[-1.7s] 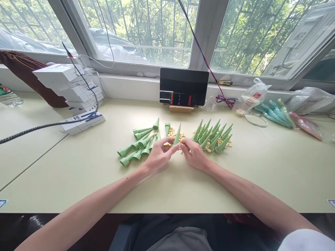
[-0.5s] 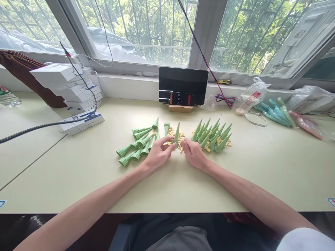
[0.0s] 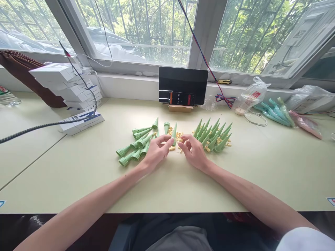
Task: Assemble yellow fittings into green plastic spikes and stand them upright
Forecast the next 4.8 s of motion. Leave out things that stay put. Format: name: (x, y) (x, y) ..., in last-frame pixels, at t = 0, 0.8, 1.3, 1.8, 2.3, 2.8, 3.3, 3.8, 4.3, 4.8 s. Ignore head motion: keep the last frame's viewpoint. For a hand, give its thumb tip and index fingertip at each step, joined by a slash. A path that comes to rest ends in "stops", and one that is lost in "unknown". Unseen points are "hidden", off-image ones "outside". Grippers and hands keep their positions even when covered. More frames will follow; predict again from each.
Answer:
green plastic spike: (174, 135) (174, 136) (175, 135) (178, 136) (180, 143) (176, 135) (175, 136) (176, 136) (179, 138) (176, 135)
left hand: (175, 139)/(175, 141) (178, 140)/(176, 142) (178, 142)/(176, 142) (180, 147)/(179, 143) (179, 148)/(180, 143) (178, 143)/(175, 142) (177, 143)/(174, 142) (178, 144)/(177, 143) (178, 145)/(178, 141) (176, 140)/(175, 141)
right hand: (179, 143)/(180, 141) (180, 144)/(180, 143) (181, 144)/(180, 143) (185, 141)/(184, 148) (185, 141)/(188, 150) (181, 142)/(180, 139) (179, 145)/(178, 142) (181, 144)/(181, 148) (182, 143)/(184, 151) (177, 146)/(178, 142)

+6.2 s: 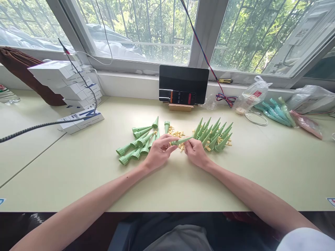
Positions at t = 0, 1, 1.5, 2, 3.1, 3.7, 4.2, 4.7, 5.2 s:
green plastic spike: (181, 142) (176, 134) (177, 135) (177, 136) (175, 145) (175, 144) (178, 137) stops
left hand: (179, 146)/(182, 141) (175, 138)/(175, 141) (178, 145)/(176, 140) (178, 143)/(176, 137) (176, 140)/(174, 137) (176, 143)/(175, 135) (171, 135)/(172, 135) (174, 137)/(173, 145) (176, 142)/(175, 143)
right hand: (184, 139)/(187, 149) (181, 142)/(178, 141) (182, 140)/(183, 148) (183, 139)/(183, 146) (183, 141)/(180, 144) (181, 139)/(185, 149) (185, 139)/(183, 145) (185, 141)/(179, 141) (183, 140)/(182, 145)

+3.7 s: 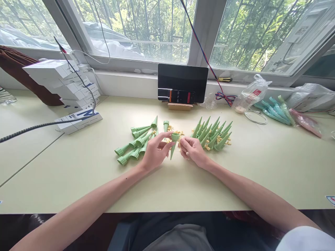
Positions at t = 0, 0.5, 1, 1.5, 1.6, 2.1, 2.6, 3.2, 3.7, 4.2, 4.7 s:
green plastic spike: (174, 144) (177, 137) (175, 139) (176, 138) (175, 136) (176, 134) (179, 136) (175, 143) (175, 144) (175, 141) (177, 140)
left hand: (175, 143)/(174, 134) (169, 134)/(171, 135) (173, 137)/(172, 145) (175, 141)/(174, 142) (176, 143)/(174, 142) (175, 144)/(175, 143) (174, 144)/(178, 138) (176, 137)/(175, 144) (178, 142)/(176, 144) (174, 143)/(177, 137) (175, 143)/(179, 138)
right hand: (180, 139)/(185, 148) (184, 139)/(182, 144) (184, 141)/(178, 141) (182, 140)/(181, 145) (182, 139)/(182, 146) (181, 139)/(182, 147) (181, 138)/(183, 147) (185, 141)/(180, 142) (182, 141)/(182, 147) stops

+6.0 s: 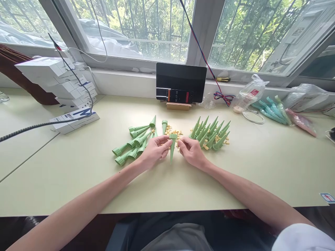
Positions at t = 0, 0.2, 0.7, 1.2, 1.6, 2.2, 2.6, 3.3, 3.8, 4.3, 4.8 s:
green plastic spike: (173, 145) (172, 146) (173, 146) (174, 151) (174, 150) (175, 150) (175, 151) (175, 151) (174, 148) (167, 136) (170, 148)
left hand: (175, 141)/(175, 141) (176, 142)/(175, 143) (176, 141)/(177, 139) (178, 143)/(182, 144) (176, 142)/(180, 141) (178, 144)/(181, 140) (178, 144)/(181, 140) (177, 143)/(180, 140) (177, 142)/(178, 138) (168, 134)/(164, 130) (173, 144)/(170, 140)
right hand: (177, 142)/(180, 149) (177, 141)/(180, 149) (177, 141)/(179, 150) (178, 144)/(177, 155) (173, 151)/(176, 154) (173, 150)/(177, 156) (173, 150)/(177, 156) (172, 150)/(176, 155) (172, 150)/(177, 153) (176, 144)/(176, 146) (181, 141)/(177, 139)

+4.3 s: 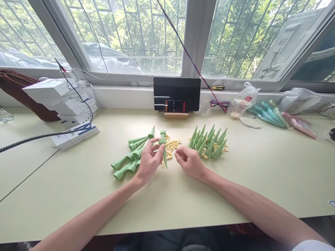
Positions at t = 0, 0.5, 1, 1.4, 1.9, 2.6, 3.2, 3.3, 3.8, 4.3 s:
green plastic spike: (164, 151) (168, 162) (166, 162) (163, 163) (165, 163) (163, 160) stops
left hand: (167, 145)/(163, 141) (172, 155)/(169, 151) (172, 154)/(170, 149) (170, 154)/(171, 150) (170, 153)/(170, 149) (184, 180)/(174, 186) (174, 171)/(180, 176) (176, 170)/(183, 174) (178, 167)/(183, 167) (172, 154)/(174, 153)
right hand: (176, 154)/(176, 156) (180, 152)/(177, 150) (186, 156)/(177, 152) (186, 156)/(177, 150) (185, 154)/(177, 151) (181, 151)/(177, 144) (173, 150)/(171, 142) (172, 150)/(171, 143) (177, 147)/(173, 140) (177, 154)/(171, 149)

